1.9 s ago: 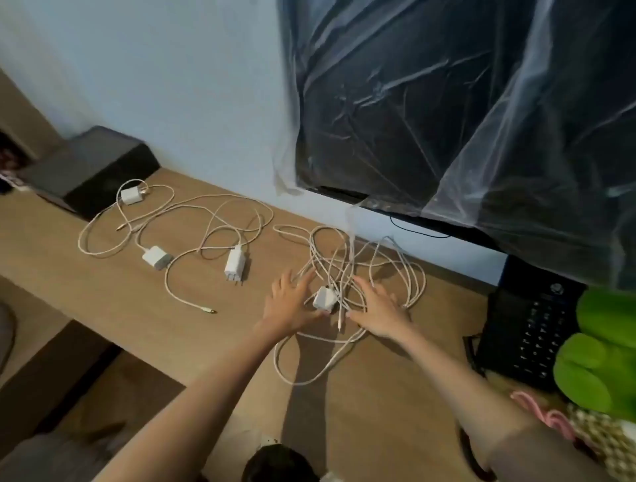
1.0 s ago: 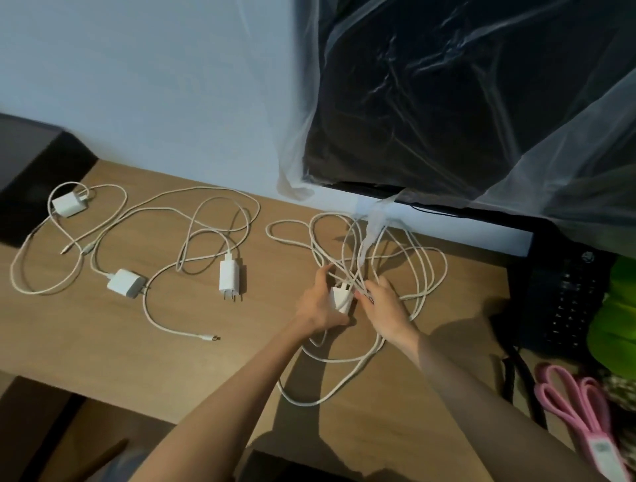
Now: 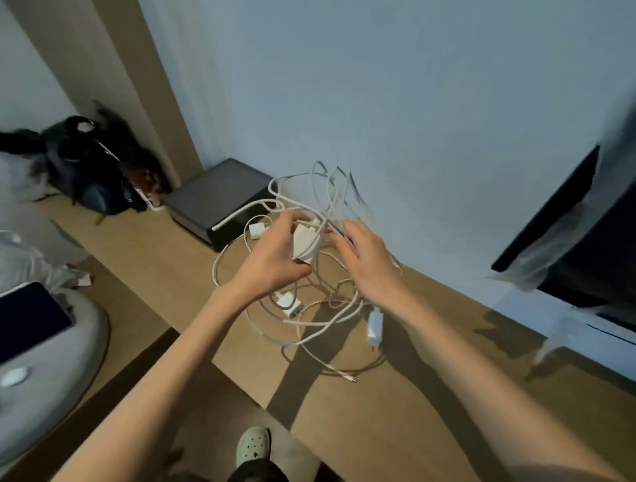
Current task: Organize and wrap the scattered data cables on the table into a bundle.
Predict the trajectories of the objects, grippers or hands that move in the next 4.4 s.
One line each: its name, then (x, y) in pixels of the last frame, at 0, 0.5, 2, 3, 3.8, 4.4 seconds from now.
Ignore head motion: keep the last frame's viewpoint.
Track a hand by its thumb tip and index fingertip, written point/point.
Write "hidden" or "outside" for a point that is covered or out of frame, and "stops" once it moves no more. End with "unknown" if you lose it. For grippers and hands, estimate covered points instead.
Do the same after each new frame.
tangled bunch of white cables with charger: (310, 244) (261, 220) (281, 250) stops
oblong white charger with cable: (375, 327) (375, 327) (375, 327) (346, 267) (256, 245) (266, 253)
left hand: (307, 265)/(310, 220) (253, 231)/(262, 205) (328, 314)/(340, 289) (308, 241)/(315, 236) (237, 230)/(254, 217) (258, 242)/(269, 224)
right hand: (332, 231)/(331, 242) (271, 213)/(274, 218) (342, 283)/(376, 275) (358, 236)/(348, 240) (269, 221)/(272, 225) (269, 234)/(285, 243)

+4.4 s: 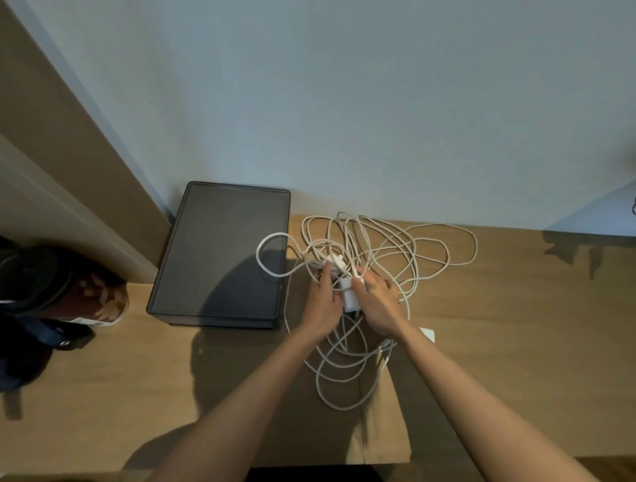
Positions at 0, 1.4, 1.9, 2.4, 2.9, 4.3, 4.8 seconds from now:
oblong white charger with cable: (350, 296) (376, 283) (376, 283) (376, 283) (376, 283) (376, 283) hidden
square white charger with cable: (426, 336) (426, 336) (441, 348) (470, 365) (621, 447) (564, 396) (514, 406)
left hand: (337, 289)/(327, 257) (428, 319)/(431, 302) (425, 326)/(431, 309) (414, 358)/(431, 337) (478, 379)/(474, 339) (506, 416)/(503, 394) (514, 418)/(488, 404)
right hand: (354, 274)/(353, 269) (446, 322)/(439, 305) (414, 355)/(431, 334) (448, 366)/(454, 362) (602, 442)/(593, 422) (539, 397)/(565, 385) (498, 402)/(500, 382)

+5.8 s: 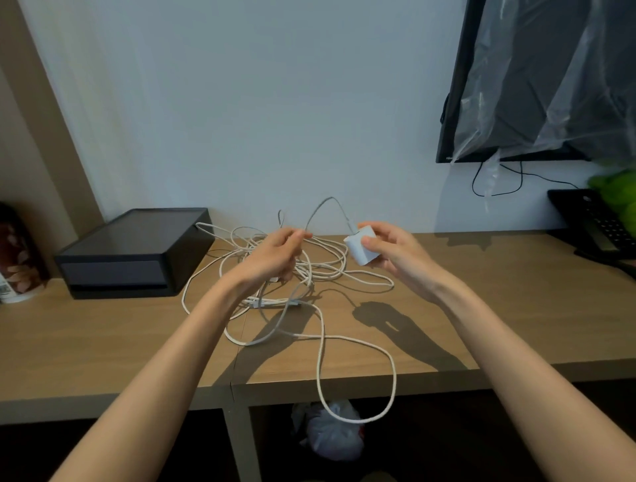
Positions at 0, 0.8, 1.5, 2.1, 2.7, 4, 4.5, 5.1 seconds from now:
square white charger with cable: (363, 245) (366, 231) (364, 256) (372, 250) (362, 207) (350, 238) (347, 227) (342, 244)
left hand: (303, 232)/(313, 236) (323, 250)/(327, 260) (323, 232)/(318, 236) (323, 229)/(335, 234) (314, 233)/(323, 229) (254, 216)/(265, 211) (302, 229)/(298, 208) (275, 223)/(283, 226)
right hand: (362, 239)/(354, 228) (358, 225)/(357, 215) (337, 266)/(354, 250) (343, 240)/(347, 247) (343, 200)/(349, 203) (327, 240)/(330, 238) (332, 221)/(333, 218) (321, 237)/(321, 235)

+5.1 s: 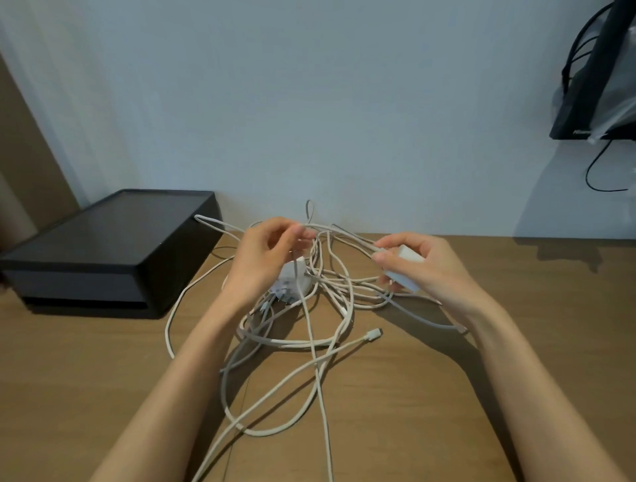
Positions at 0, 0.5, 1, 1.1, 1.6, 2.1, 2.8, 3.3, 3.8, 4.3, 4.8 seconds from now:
square white charger with cable: (405, 267) (361, 315) (409, 269) (410, 263) (431, 266) (376, 291) (417, 256) (392, 279) (380, 305) (404, 259) (404, 267)
left hand: (301, 227)/(312, 231) (312, 220)/(317, 226) (333, 236)/(335, 230) (364, 260)/(364, 258) (359, 277)/(370, 294) (329, 249)/(333, 253) (346, 268)/(356, 264) (331, 236)/(319, 233) (311, 232)/(322, 228) (350, 275)/(367, 269) (321, 274)/(348, 263)
right hand: (372, 254)/(371, 250) (321, 298)/(301, 303) (381, 242)/(376, 254) (387, 233)/(382, 243) (416, 221)/(403, 243) (329, 294)/(336, 309) (389, 225)/(378, 223) (360, 273)/(344, 262) (338, 290)/(319, 290) (370, 235)/(365, 217) (385, 251)/(372, 237)

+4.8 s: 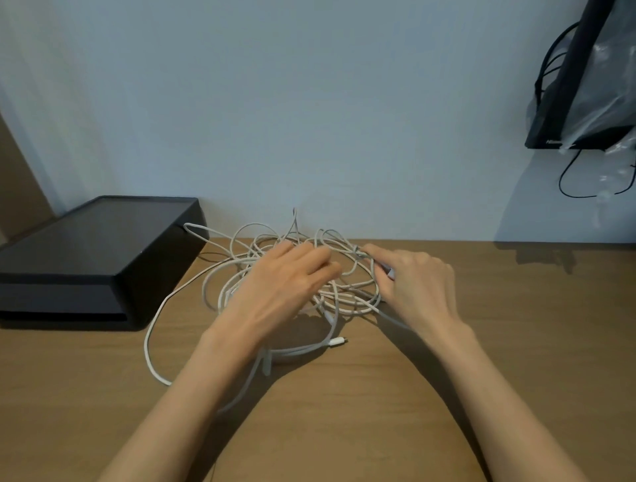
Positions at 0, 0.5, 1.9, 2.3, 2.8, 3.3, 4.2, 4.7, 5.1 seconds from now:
square white charger with cable: (390, 273) (396, 281) (381, 303) (376, 320) (393, 289) (384, 320) (390, 329) (384, 328) (381, 320)
left hand: (307, 281)/(334, 270) (276, 256)/(287, 241) (317, 269)/(308, 272) (310, 270)/(312, 266) (290, 238)/(299, 247) (310, 236)/(328, 253) (349, 268)/(351, 301) (351, 268)/(367, 301) (344, 264)/(344, 302)
right hand: (371, 257)/(358, 244) (362, 261)/(350, 258) (340, 294)/(327, 295) (331, 283)/(320, 295) (373, 243)/(356, 242) (355, 245)/(356, 269) (346, 254)/(331, 268) (351, 250)/(347, 271) (363, 236)/(351, 246)

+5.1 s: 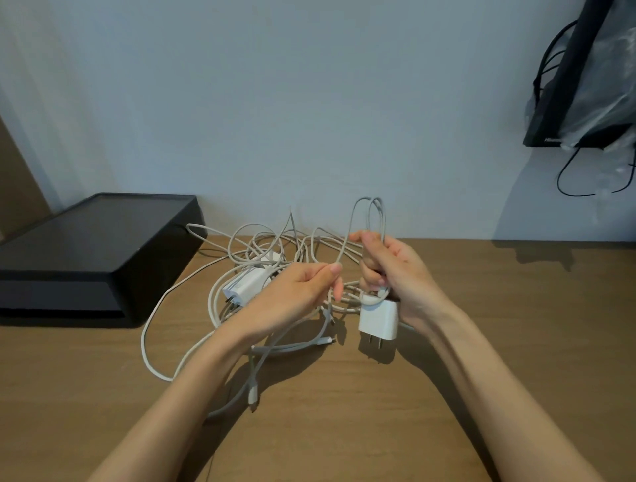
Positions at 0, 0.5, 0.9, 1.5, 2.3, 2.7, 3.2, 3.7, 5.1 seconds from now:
square white charger with cable: (379, 317) (383, 312) (409, 286) (421, 317) (412, 314) (390, 300) (389, 326) (403, 342) (427, 277)
left hand: (342, 261)/(342, 300) (350, 279)/(359, 304) (306, 257)/(319, 255) (299, 248)/(295, 246) (295, 224)/(309, 225) (304, 225)/(317, 218) (321, 245)/(326, 236) (329, 272)/(329, 267) (316, 301)/(314, 282)
right hand: (361, 233)/(349, 244) (378, 227)/(376, 249) (436, 213)/(431, 228) (366, 241)/(368, 265) (372, 227)/(381, 260) (382, 216)/(387, 253) (349, 236)/(367, 262) (327, 288)/(336, 284) (350, 265)/(338, 264)

